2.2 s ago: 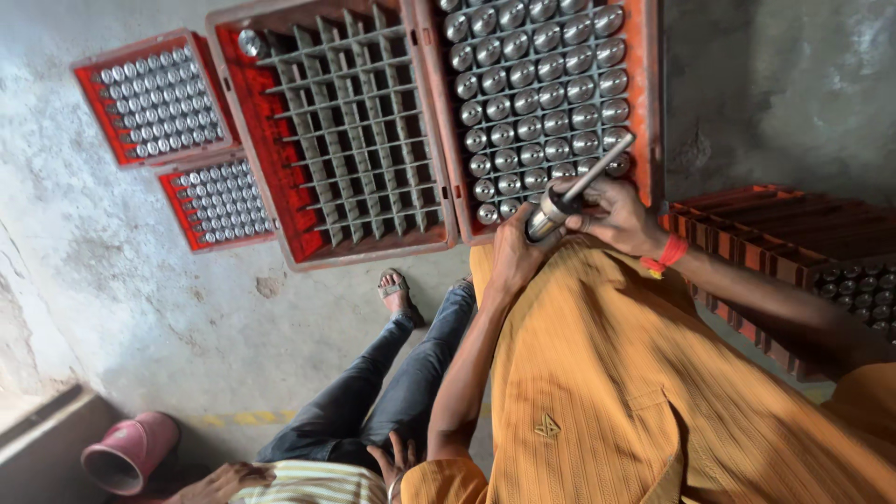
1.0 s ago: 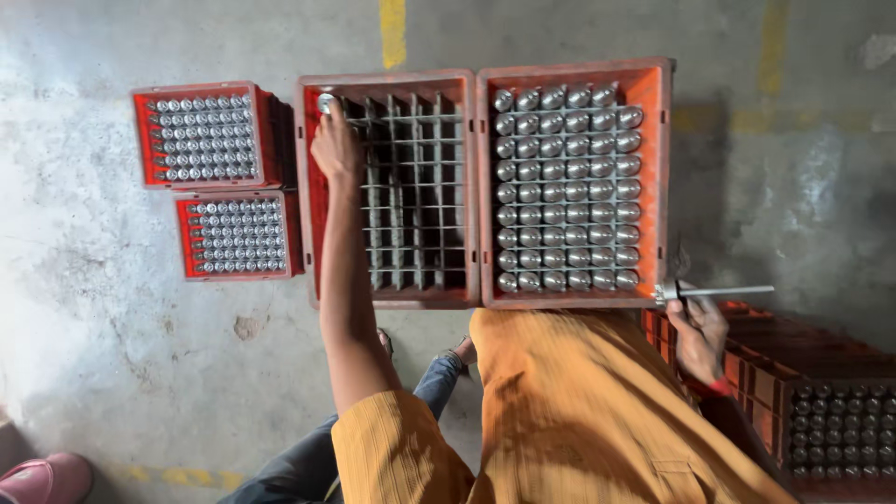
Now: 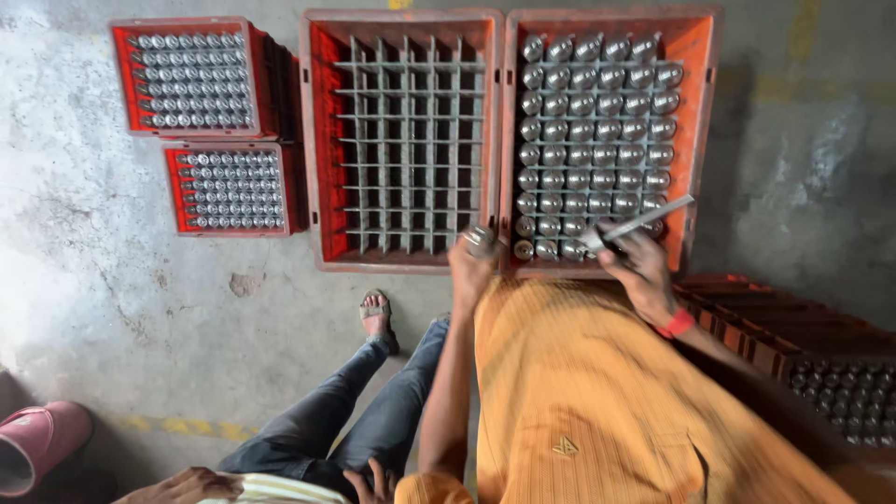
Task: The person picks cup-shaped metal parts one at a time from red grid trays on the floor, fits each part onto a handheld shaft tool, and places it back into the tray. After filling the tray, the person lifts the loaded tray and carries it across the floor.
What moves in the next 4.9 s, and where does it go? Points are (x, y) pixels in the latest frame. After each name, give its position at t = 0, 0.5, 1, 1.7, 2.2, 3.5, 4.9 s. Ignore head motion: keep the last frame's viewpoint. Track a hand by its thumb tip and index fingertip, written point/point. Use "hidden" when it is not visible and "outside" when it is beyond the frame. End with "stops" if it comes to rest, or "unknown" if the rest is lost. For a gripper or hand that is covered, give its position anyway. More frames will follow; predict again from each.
metal shaft tool: (633, 224) (594, 251) (734, 228) (691, 257) (616, 254) (616, 263) (623, 363)
cup-shaped metal part: (479, 241) (556, 276) (589, 107) (675, 46) hidden hidden hidden
red grid tray of metal parts: (605, 143) (605, 143) (605, 143) (605, 143) (605, 143) (601, 175) (574, 257)
left hand: (502, 232)/(491, 237) (581, 290)/(551, 276) (575, 130)/(567, 91) (507, 160)/(471, 130) (436, 268)/(436, 257) (560, 259)/(565, 249) (476, 199)/(476, 202)
right hand: (602, 256)/(603, 226) (574, 286)/(567, 254) (695, 240)/(708, 219) (708, 263)/(682, 248) (595, 237)/(591, 267) (592, 238)/(582, 242) (608, 363)/(616, 349)

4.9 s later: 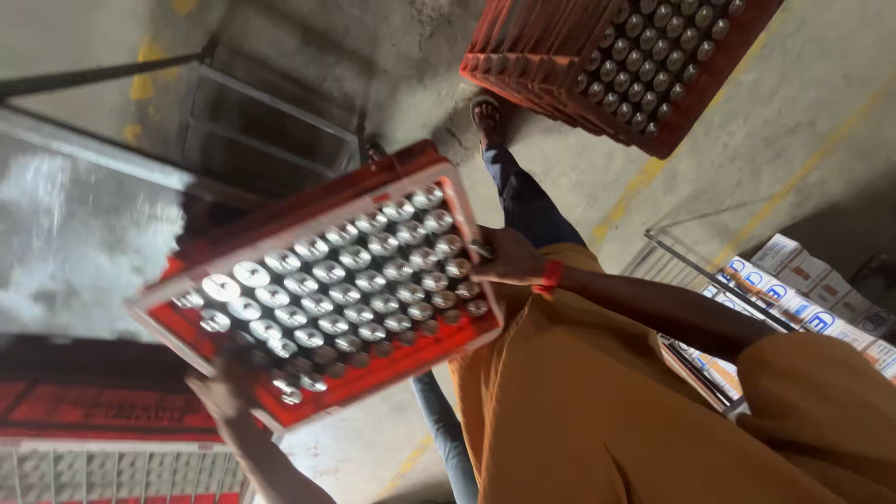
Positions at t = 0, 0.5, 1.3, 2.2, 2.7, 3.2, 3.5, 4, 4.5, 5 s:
metal shaft tool: (483, 252) (574, 146) outside (463, 363) (409, 251) (121, 391) (199, 276) (208, 106) (371, 372) (365, 418)
red grid tray of metal parts: (325, 287) (535, 192) (719, 18) outside outside outside outside outside hidden hidden
empty red grid tray: (112, 455) (112, 455) (112, 455) (112, 455) (112, 455) (120, 446) (185, 325) (202, 162) (230, 254) (230, 254)
left hand: (227, 345)/(234, 338) (456, 258)/(447, 256) (645, 102)/(617, 113) (429, 379)/(414, 347) (425, 386)/(431, 379) (434, 396)/(439, 387) (481, 416)/(486, 408) (509, 442)/(512, 434) (513, 403)/(515, 396) (466, 418)/(464, 408)
right hand: (470, 276)/(467, 246) (621, 150)/(635, 139) outside (450, 398)/(454, 390) (362, 273)/(382, 268) (121, 437)/(127, 372) (198, 309)/(210, 285) (197, 167)/(195, 86) (366, 372)/(355, 380) (372, 430)/(363, 416)

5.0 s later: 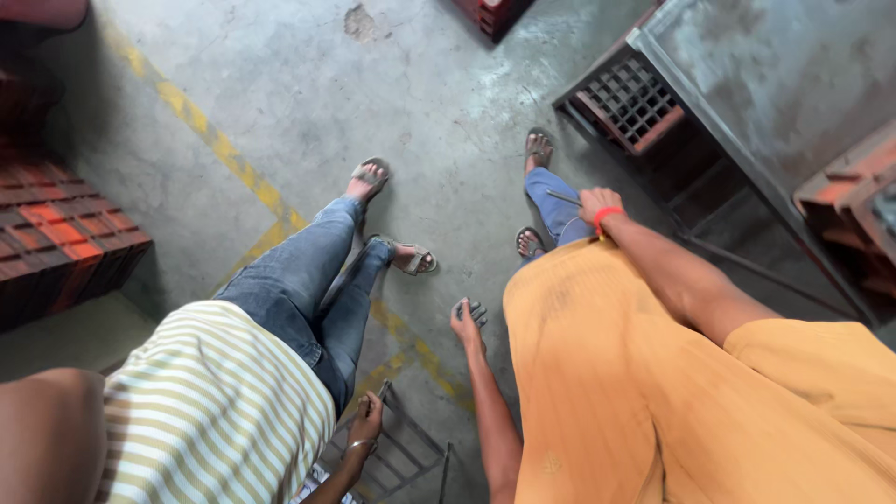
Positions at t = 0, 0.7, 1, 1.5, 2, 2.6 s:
metal shaft tool: (574, 203) (553, 118) (528, 92) (559, 20) (545, 12) (484, 121)
left hand: (465, 291)/(469, 289) (326, 317)/(336, 310) (333, 136)/(340, 141) (365, 134)/(367, 142) (353, 126)/(354, 132) outside
right hand: (556, 204)/(563, 195) (531, 112)/(544, 126) (512, 72)/(509, 104) (548, 1)/(544, 22) (528, 3)/(530, 12) (480, 100)/(481, 107)

